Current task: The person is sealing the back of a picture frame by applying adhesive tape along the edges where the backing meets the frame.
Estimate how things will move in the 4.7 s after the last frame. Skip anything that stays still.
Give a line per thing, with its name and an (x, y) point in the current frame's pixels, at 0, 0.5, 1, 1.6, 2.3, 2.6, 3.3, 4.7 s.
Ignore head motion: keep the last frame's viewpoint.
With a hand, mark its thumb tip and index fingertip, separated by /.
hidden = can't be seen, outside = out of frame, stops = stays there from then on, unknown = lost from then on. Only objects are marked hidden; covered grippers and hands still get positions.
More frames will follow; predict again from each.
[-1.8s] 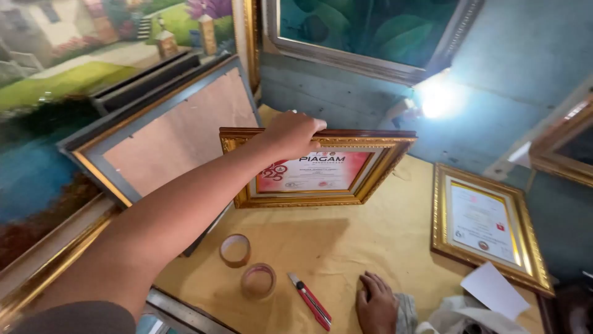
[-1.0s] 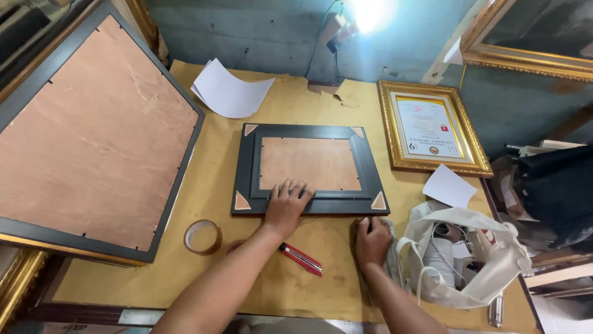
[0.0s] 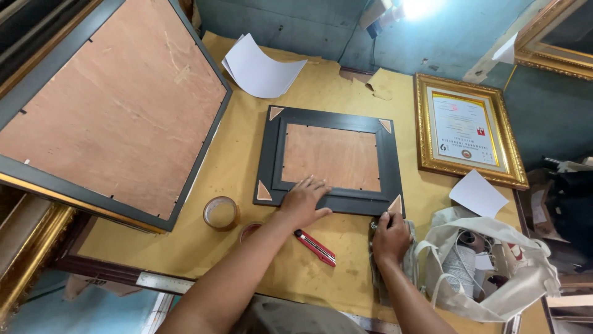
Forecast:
orange-brown tape roll with white core: (221, 212) (214, 210) (272, 193) (298, 197) (257, 178) (253, 170) (262, 174) (265, 178)
left hand: (330, 213)/(328, 191) (231, 226)/(227, 215) (272, 218)/(279, 208) (309, 217)/(304, 209) (268, 193)/(265, 171) (266, 164)/(256, 161) (286, 176)/(257, 165) (285, 179)/(257, 174)
right hand: (388, 214)/(387, 220) (378, 199)/(373, 206) (288, 200)/(293, 172) (325, 201)/(325, 189) (373, 170)/(374, 173) (382, 177)/(385, 180) (387, 190)/(389, 195) (392, 194)/(410, 186)

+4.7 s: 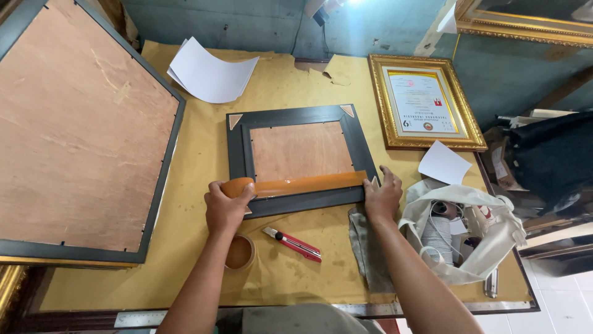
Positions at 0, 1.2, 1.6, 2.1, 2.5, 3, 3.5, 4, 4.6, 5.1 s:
orange-brown tape roll with white core: (236, 189) (236, 188) (235, 187) (235, 188) (235, 187) (234, 186) (234, 187) (270, 165) (222, 191) (231, 191)
grey cloth rag: (369, 250) (369, 250) (366, 242) (357, 222) (313, 228) (347, 210) (336, 219) (351, 213) stops
left hand: (257, 187)/(227, 186) (257, 185)/(227, 185) (255, 185)/(226, 185) (253, 187)/(225, 185) (254, 187)/(226, 185) (253, 185)/(224, 183) (253, 186)/(225, 185) (283, 151)/(272, 164) (229, 180)/(222, 177) (241, 180)/(232, 176)
right hand: (367, 181)/(382, 169) (372, 183)/(365, 176) (347, 232)/(355, 218) (361, 182)/(362, 171) (272, 211)/(283, 185) (341, 185)/(353, 168) (332, 193)/(336, 174) (347, 190)/(353, 171) stops

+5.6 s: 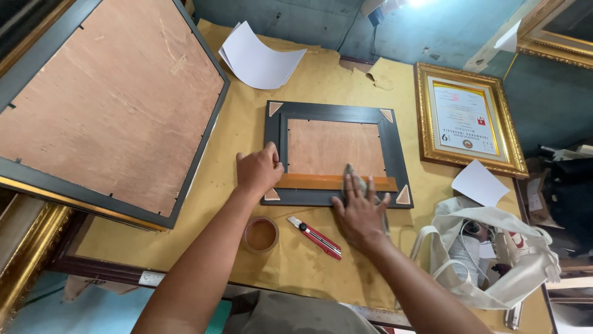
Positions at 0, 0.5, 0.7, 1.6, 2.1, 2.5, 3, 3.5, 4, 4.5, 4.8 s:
red utility knife: (316, 238) (316, 238) (316, 238) (316, 238) (316, 238) (316, 238) (310, 231) (309, 203) (297, 202) (295, 213) (310, 240)
grey cloth rag: (361, 209) (323, 202) (366, 212) (317, 205) (341, 213) (387, 217) (380, 229) stops
left hand: (280, 166)/(276, 163) (278, 165)/(274, 163) (278, 166)/(273, 162) (276, 166)/(269, 162) (273, 165)/(267, 162) (275, 166)/(268, 163) (274, 166)/(265, 164) (283, 161)/(277, 159) (283, 160)/(277, 158) (278, 157)/(273, 156) (273, 152)/(267, 155)
right hand: (332, 199)/(345, 177) (291, 200)/(296, 176) (348, 197)/(358, 177) (271, 199)/(275, 178) (304, 212)/(309, 186) (372, 201)/(386, 183) (308, 244)/(316, 217) (300, 197)/(306, 184) (285, 196)/(292, 182) (290, 206)/(292, 190) (309, 213)/(310, 203)

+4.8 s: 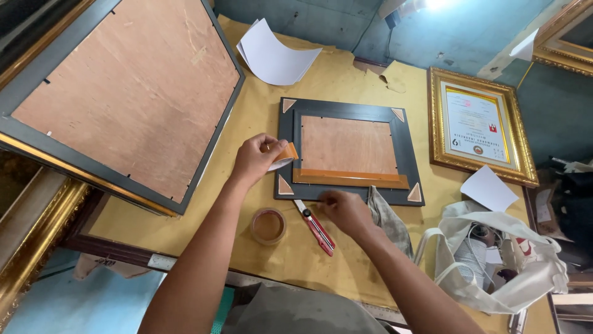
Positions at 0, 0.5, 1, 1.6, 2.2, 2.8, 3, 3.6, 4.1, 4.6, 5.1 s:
orange-brown tape roll with white core: (281, 155) (308, 177) (323, 192) (329, 198) (325, 198) (328, 190) (323, 182) (245, 167) stops
grey cloth rag: (389, 224) (386, 256) (362, 245) (373, 257) stops
left hand: (287, 145)/(281, 147) (309, 184)/(304, 187) (328, 200)/(320, 202) (331, 206)/(323, 207) (329, 215)/(317, 199) (322, 205)/(306, 165) (320, 195)/(317, 163) (245, 180)/(248, 154) (260, 181)/(253, 158) (256, 189)/(248, 165) (259, 184)/(251, 161)
right hand: (318, 208)/(319, 199) (327, 232)/(340, 207) (345, 197)/(365, 182) (335, 201)/(346, 174) (343, 190)/(350, 174) (342, 178)/(352, 167) (340, 172)/(350, 160) (431, 174)/(442, 173) (420, 183)/(425, 184) (412, 188)/(429, 183) (411, 189)/(428, 185)

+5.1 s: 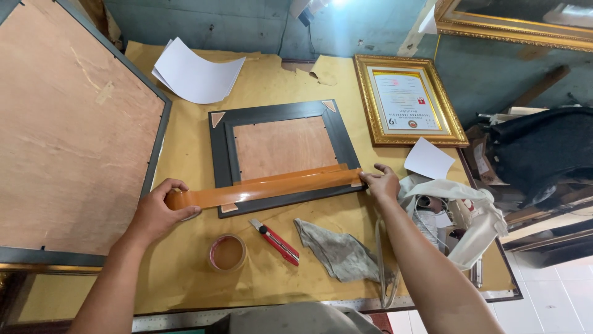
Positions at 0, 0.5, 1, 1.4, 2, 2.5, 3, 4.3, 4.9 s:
orange-brown tape roll with white core: (182, 203) (182, 203) (181, 202) (187, 202) (191, 201) (198, 201) (198, 200) (203, 200) (203, 201)
grey cloth rag: (343, 253) (343, 253) (343, 253) (343, 253) (343, 253) (353, 226) (286, 215) (345, 218) (273, 209)
left hand: (199, 213)/(186, 190) (199, 212)/(187, 190) (200, 212)/(189, 191) (203, 212)/(195, 195) (206, 208)/(197, 193) (207, 209)/(209, 193) (207, 209)/(209, 192) (212, 203)/(215, 190) (209, 201)/(215, 189)
right hand: (360, 175)/(374, 167) (366, 182)/(376, 175) (362, 170)/(371, 174) (363, 170)/(371, 175) (328, 196)/(332, 192) (359, 196)/(359, 177) (251, 214)/(246, 193) (342, 187)/(353, 168) (227, 213)/(227, 190)

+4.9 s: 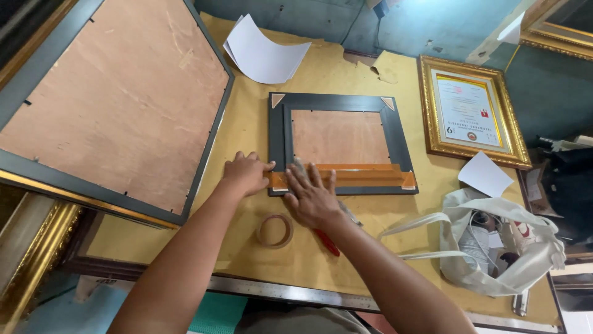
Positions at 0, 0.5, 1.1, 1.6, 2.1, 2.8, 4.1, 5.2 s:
grey cloth rag: (326, 199) (326, 204) (339, 209) (324, 203) (304, 188) (340, 213) (314, 199) (336, 202)
right hand: (286, 194)/(286, 172) (280, 200)/(282, 178) (295, 203)/(286, 184) (283, 198)/(267, 177) (274, 188)/(267, 177) (318, 198)/(311, 184) (290, 199)/(276, 188) (287, 195)/(292, 171)

